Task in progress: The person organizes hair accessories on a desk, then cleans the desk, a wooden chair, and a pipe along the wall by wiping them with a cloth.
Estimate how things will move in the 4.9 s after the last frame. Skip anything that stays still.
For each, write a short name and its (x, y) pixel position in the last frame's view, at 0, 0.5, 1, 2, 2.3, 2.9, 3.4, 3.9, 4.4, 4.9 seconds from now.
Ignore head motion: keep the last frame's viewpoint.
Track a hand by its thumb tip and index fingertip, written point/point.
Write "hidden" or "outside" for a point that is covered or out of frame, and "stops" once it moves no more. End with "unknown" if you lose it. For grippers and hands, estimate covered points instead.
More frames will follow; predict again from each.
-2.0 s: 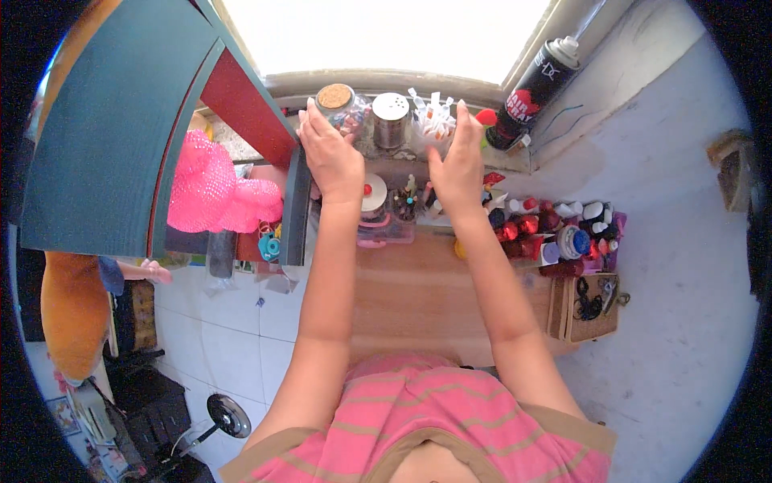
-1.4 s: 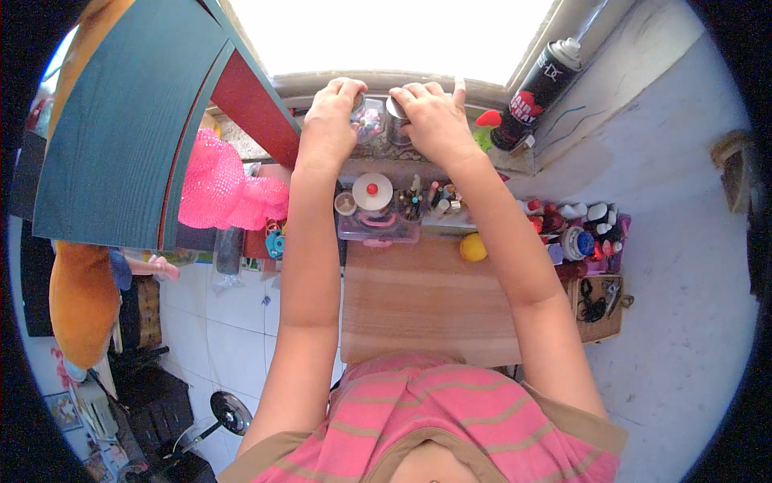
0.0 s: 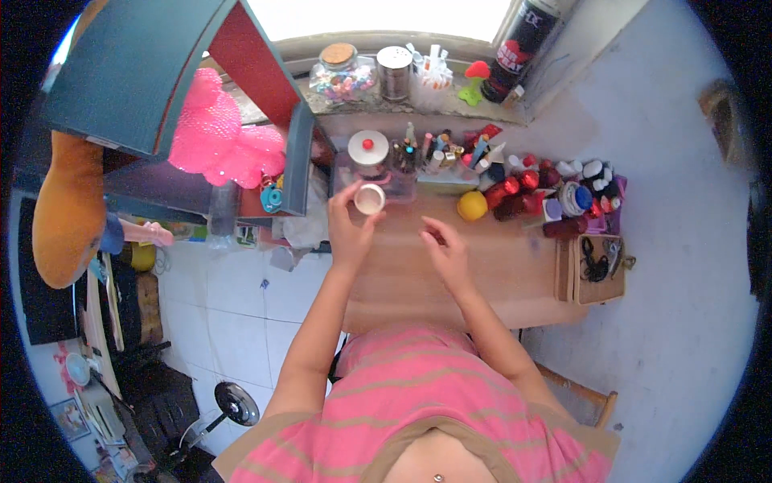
small round beige cosmetic jar: (369, 199) (426, 234) (463, 230) (512, 215) (516, 194) (502, 156) stops
small clear plastic case: hidden hidden (539, 239) (539, 239) (539, 239) (539, 239) (530, 247) (584, 254) (596, 232) hidden
left hand: (378, 211)/(351, 186) (432, 251)/(427, 220) (459, 246)/(461, 217) (426, 234)/(427, 228) (458, 225)/(459, 218) (449, 225)/(450, 216) (457, 268)/(460, 263) (506, 280)/(507, 274) (559, 262)/(562, 249) (554, 274)/(554, 264)
right hand: (430, 235)/(428, 220) (433, 240)/(431, 217) (459, 240)/(464, 218) (501, 221)/(522, 214) (507, 203)/(532, 193) (508, 172)/(518, 165) (524, 247)/(536, 244) (585, 262)/(578, 250) (592, 228)/(595, 225) (585, 237)/(597, 229)

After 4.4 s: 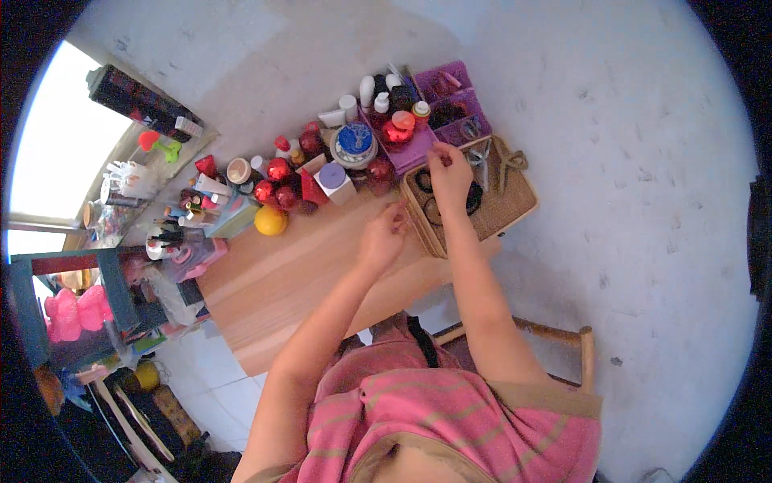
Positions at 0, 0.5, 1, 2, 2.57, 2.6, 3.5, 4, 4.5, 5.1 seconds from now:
left hand: (406, 219)/(405, 201) (411, 234)/(409, 221) (377, 240)/(375, 229) (227, 357)/(225, 351) (246, 456)/(246, 454) (251, 461)/(251, 458) outside outside outside outside
right hand: (435, 153)/(440, 145) (442, 165)/(455, 146) (434, 139)/(446, 128) (224, 359)/(221, 356) (245, 454)/(244, 454) (249, 459)/(249, 459) outside outside outside outside

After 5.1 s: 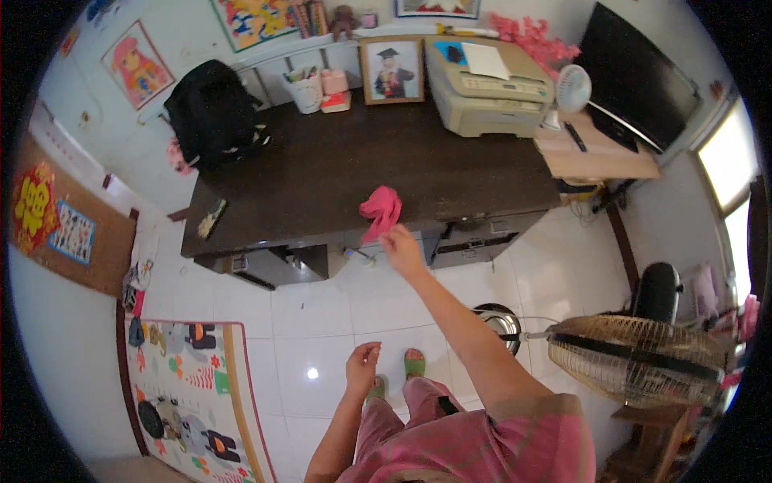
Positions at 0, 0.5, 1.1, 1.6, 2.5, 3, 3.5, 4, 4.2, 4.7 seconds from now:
pink cleaning cloth: (381, 210) (480, 393) outside outside (620, 481) hidden (679, 419) (679, 421) (675, 436) (672, 450)
left hand: (376, 348)/(377, 345) (463, 354)/(481, 363) outside outside (625, 469)/(619, 469) (677, 456)/(676, 455) (671, 424)/(672, 423) (676, 416)/(675, 416) (676, 416)/(676, 417) (674, 433)/(674, 434)
right hand: (381, 241)/(382, 237) (484, 421)/(487, 411) outside outside outside (666, 471)/(669, 469) (674, 414)/(679, 410) (676, 412)/(676, 413) (669, 433)/(672, 430) (668, 447)/(670, 446)

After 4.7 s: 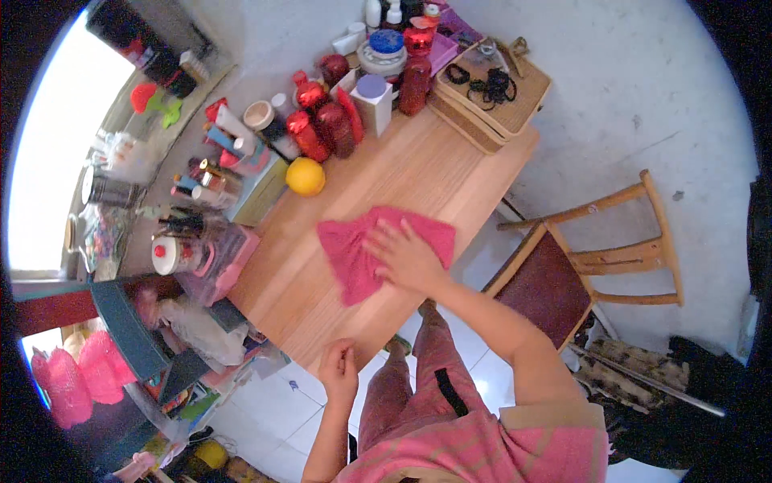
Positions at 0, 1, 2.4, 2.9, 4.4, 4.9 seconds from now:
pink cleaning cloth: (380, 249) (504, 158) (522, 143) (496, 208) (405, 152) (313, 254)
left hand: (346, 349)/(348, 344) (475, 138)/(449, 143) (474, 128)/(467, 133) (480, 124)/(475, 131) (391, 236)/(383, 225) (330, 358)/(325, 345)
right hand: (377, 271)/(367, 241) (504, 168)/(506, 157) (517, 140)/(516, 136) (485, 224)/(480, 213) (390, 173)/(399, 142) (315, 282)/(303, 252)

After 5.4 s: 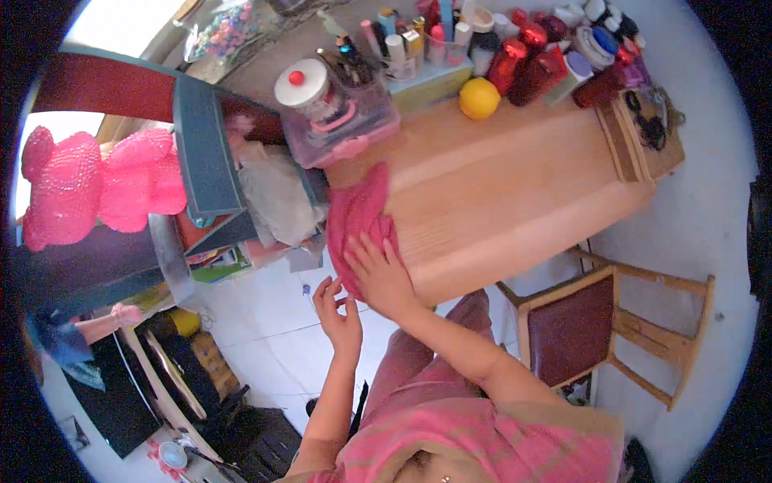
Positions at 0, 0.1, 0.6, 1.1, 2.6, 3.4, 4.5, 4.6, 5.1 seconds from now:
pink cleaning cloth: (361, 229) (377, 246) (530, 188) (365, 133) (636, 188) (573, 275) (580, 201) (572, 208) (530, 203)
left hand: (350, 296)/(341, 279) (351, 297)/(341, 280) (373, 239)/(364, 216) (315, 170)/(282, 148) (539, 251)/(555, 241) (563, 285)/(573, 283) (523, 284)/(532, 276) (520, 281)/(530, 272) (510, 229)/(510, 213)
right hand: (359, 280)/(351, 251) (380, 294)/(375, 265) (506, 211)/(510, 192) (334, 161)/(329, 138) (618, 197)/(627, 187) (582, 277)/(581, 272) (588, 199)/(585, 185) (574, 206)/(578, 195) (539, 200)/(542, 192)

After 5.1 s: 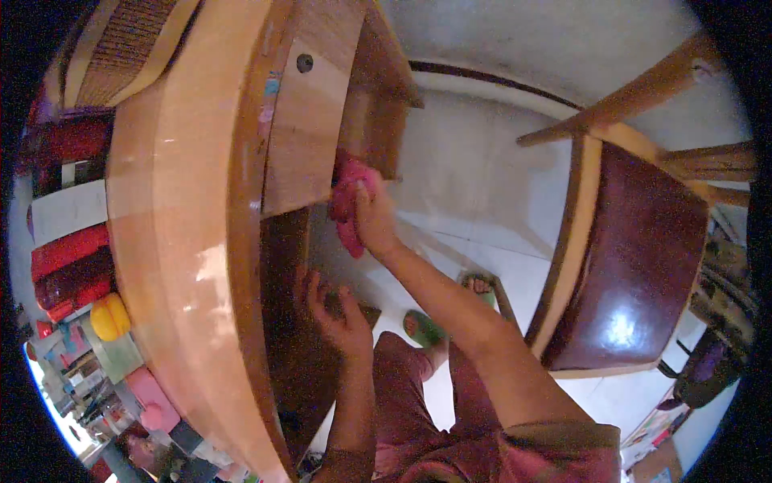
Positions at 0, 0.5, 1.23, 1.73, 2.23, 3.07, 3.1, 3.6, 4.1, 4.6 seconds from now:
pink cleaning cloth: (351, 199) (407, 117) (360, 138) hidden hidden hidden hidden hidden hidden (346, 296)
left hand: (344, 287)/(318, 273) (332, 232)/(303, 223) (298, 274)/(280, 269) (276, 236)/(260, 235) (289, 272)/(277, 270) (343, 359)/(329, 353) (343, 365)/(329, 360) (336, 389)/(333, 394) (330, 374)/(311, 374) (324, 366)/(300, 371)
right hand: (353, 179)/(351, 158) (399, 142)/(396, 121) (391, 165)/(385, 155) (284, 166)/(285, 153) (240, 185)/(239, 170) (329, 338)/(316, 318) (334, 344)/(321, 325) (327, 341)/(314, 320) (315, 339)/(301, 318) (339, 278)/(342, 239)

